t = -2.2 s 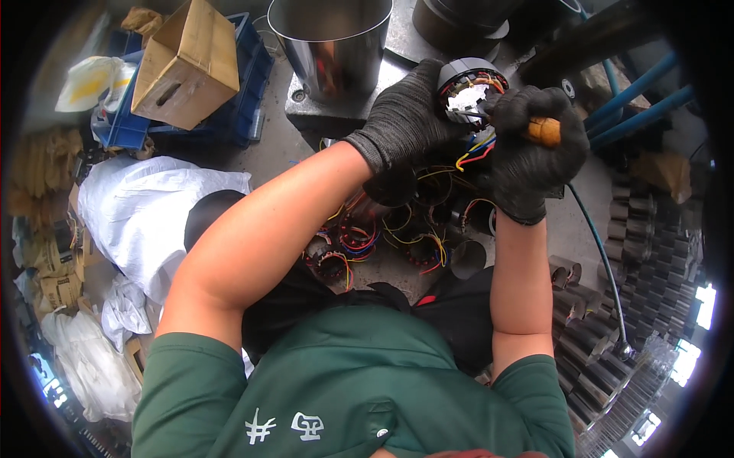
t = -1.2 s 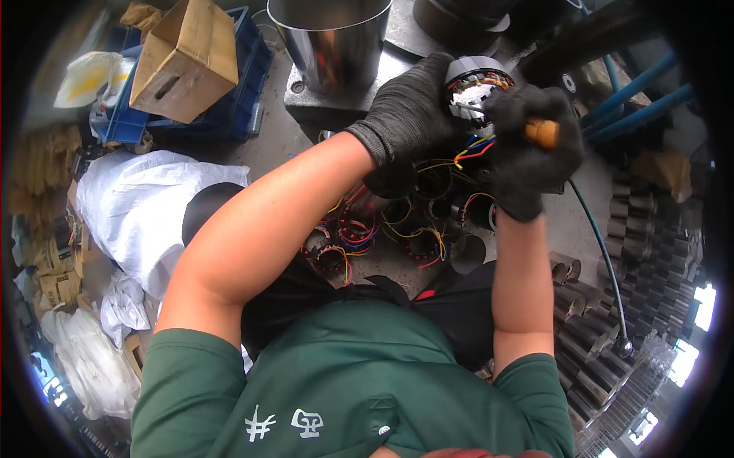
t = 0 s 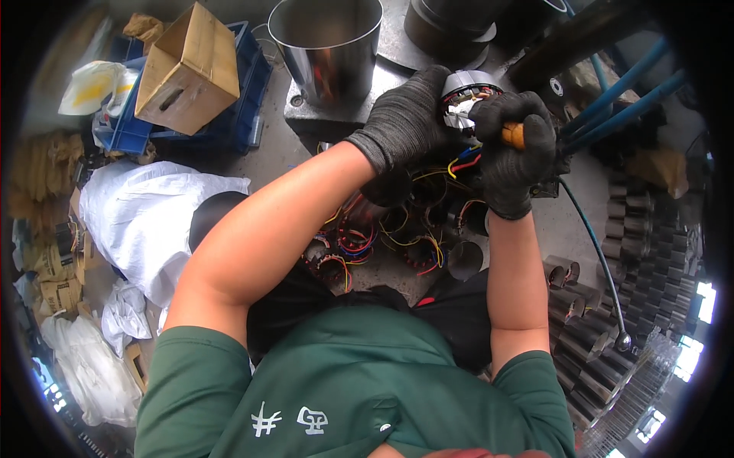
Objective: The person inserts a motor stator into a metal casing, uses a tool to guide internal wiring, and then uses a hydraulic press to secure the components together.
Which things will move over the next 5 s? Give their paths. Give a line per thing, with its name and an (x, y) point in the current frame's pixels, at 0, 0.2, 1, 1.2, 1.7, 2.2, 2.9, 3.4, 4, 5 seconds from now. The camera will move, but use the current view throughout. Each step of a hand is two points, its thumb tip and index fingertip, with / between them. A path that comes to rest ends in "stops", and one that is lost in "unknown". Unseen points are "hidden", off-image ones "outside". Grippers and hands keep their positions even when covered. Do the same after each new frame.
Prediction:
wooden-handled screwdriver: (502, 131) (509, 132) (505, 136) (510, 141) (518, 140) (515, 135) (527, 140) (505, 131) (521, 139) (516, 140)
right hand: (545, 127)/(512, 106) (557, 130)/(524, 107) (549, 135)/(517, 108) (548, 138)/(515, 111) (572, 143)/(534, 118) (568, 141)/(536, 111) (580, 147)/(547, 118) (558, 131)/(528, 108) (572, 139)/(542, 115) (565, 146)/(534, 119)

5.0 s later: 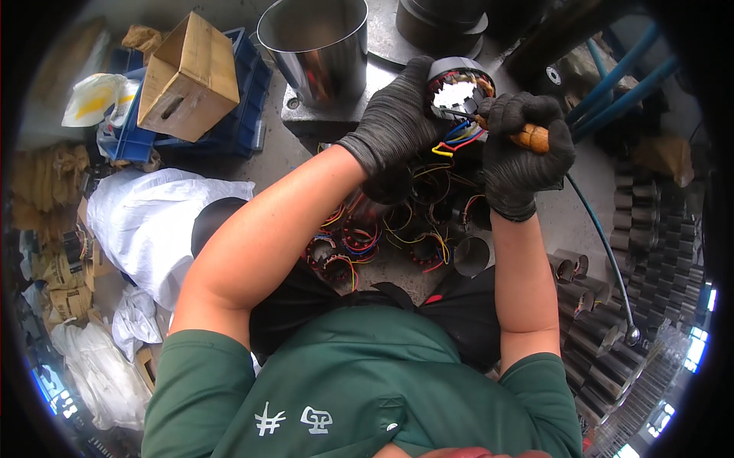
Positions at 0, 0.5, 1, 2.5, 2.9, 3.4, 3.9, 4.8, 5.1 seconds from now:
wooden-handled screwdriver: (508, 128) (494, 139) (472, 148) (473, 146) (473, 146) (476, 151) (479, 154) (478, 150) (477, 148)
left hand: (461, 124)/(433, 66) (451, 120)/(443, 55) (443, 120)/(426, 48) (437, 114)/(431, 60) (440, 113)/(430, 60) stops
right hand: (560, 131)/(526, 106) (503, 157)/(504, 135) (478, 168)/(485, 141) (476, 160)/(480, 138) (477, 159)/(479, 139) (476, 162)/(478, 140) stops

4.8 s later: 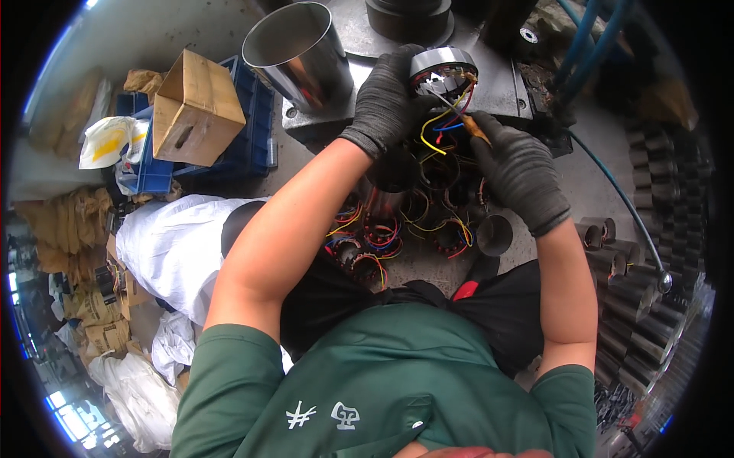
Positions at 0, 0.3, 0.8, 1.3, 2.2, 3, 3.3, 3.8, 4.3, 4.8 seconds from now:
wooden-handled screwdriver: (471, 126) (471, 124) (479, 131) (475, 128) (478, 135) (474, 131) (466, 118) (466, 84) (491, 85) (488, 85)
left hand: (434, 103)/(414, 55) (433, 102)/(413, 54) (438, 102)/(419, 53) (442, 101)/(422, 54) (440, 103)/(420, 52) (437, 98)/(419, 51) (443, 101)/(425, 52) (452, 98)/(419, 61) (460, 106)/(426, 62) (464, 109)/(429, 65)
right hand: (478, 142)/(479, 117) (474, 139)/(476, 116) (484, 146)/(484, 119) (476, 141)/(480, 114) (475, 139)/(482, 118) (468, 133)/(475, 125) (469, 130)/(471, 108) (485, 80)/(479, 59) (535, 62)/(503, 58) (532, 59)/(504, 59)

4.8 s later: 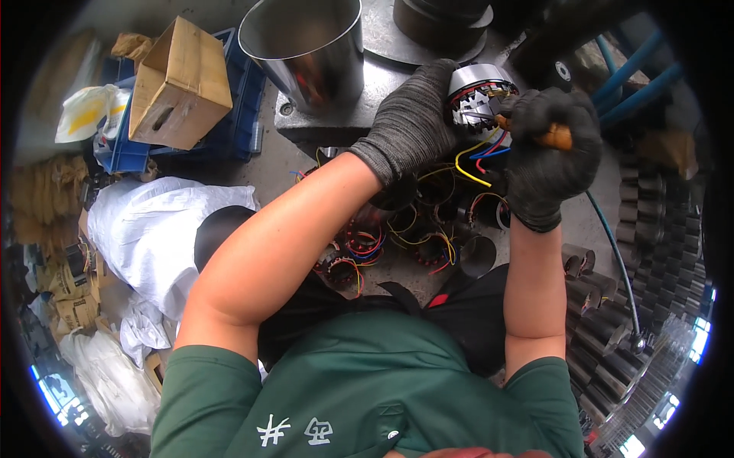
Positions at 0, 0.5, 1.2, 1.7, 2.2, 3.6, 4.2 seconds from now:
motor stator with colored wires: (482, 97) (479, 93) (483, 92) (476, 98) (477, 101) (473, 104) (466, 85)
wooden-handled screwdriver: (528, 128) (518, 126) (537, 135) (527, 142) (545, 147) (526, 111) (548, 132)
left hand: (483, 134)/(453, 75) (485, 131)/(454, 71) (485, 131)/(451, 73) (468, 131)/(455, 57) (455, 132)/(446, 73) (435, 69)/(411, 32) (460, 131)/(434, 48)
right hand: (582, 115)/(554, 106) (565, 114)/(540, 103) (569, 119)/(545, 109) (592, 143)/(559, 122) (590, 144)/(564, 129) (492, 101)/(504, 79) (574, 101)/(541, 90)

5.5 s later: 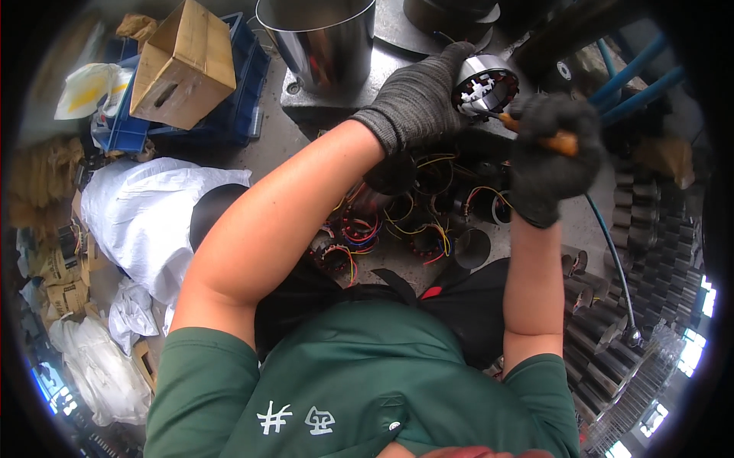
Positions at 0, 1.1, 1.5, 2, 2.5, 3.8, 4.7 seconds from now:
motor stator with colored wires: (485, 86) (486, 89) (483, 88) (480, 86) (482, 87) (469, 88) (491, 155)
left hand: (477, 121)/(465, 51) (479, 119)/(468, 53) (477, 118)/(464, 51) (474, 120)/(459, 51) (479, 117)/(464, 53) (468, 128)/(453, 57) (454, 142)/(466, 115)
right hand: (593, 130)/(571, 113) (571, 131)/(550, 111) (587, 130)/(565, 112) (572, 114)/(553, 101) (562, 125)/(547, 109) (528, 163)/(523, 154) (558, 151)/(492, 113)

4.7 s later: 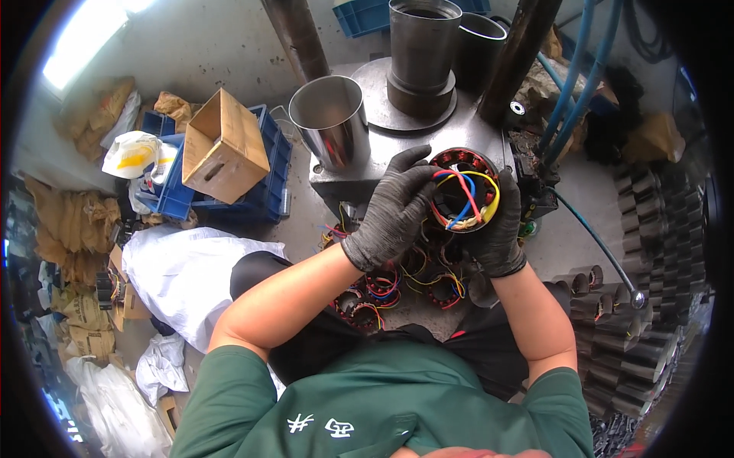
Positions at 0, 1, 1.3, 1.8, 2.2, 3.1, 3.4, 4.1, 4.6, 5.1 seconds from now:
motor stator with colored wires: (462, 190) (467, 201) (448, 200) (444, 207) (434, 201) (427, 224) (429, 219) outside outside outside
left hand: (433, 187)/(439, 166) (441, 233)/(452, 198) (424, 226)/(436, 197) (427, 221)/(425, 175) (416, 216)/(426, 187) (410, 234)/(429, 195) (404, 234)/(426, 215) (428, 30)/(407, 10) (422, 16)/(406, 5) (425, 22)/(408, 5)
right hand: (511, 171)/(459, 160) (520, 169)/(456, 168) (496, 179)/(472, 160) (486, 185)/(474, 170) (469, 206)/(472, 191) (455, 238)/(465, 234) (464, 237)/(464, 231) (451, 252)/(447, 238) (439, 251)/(441, 238) (455, 240)/(455, 227)

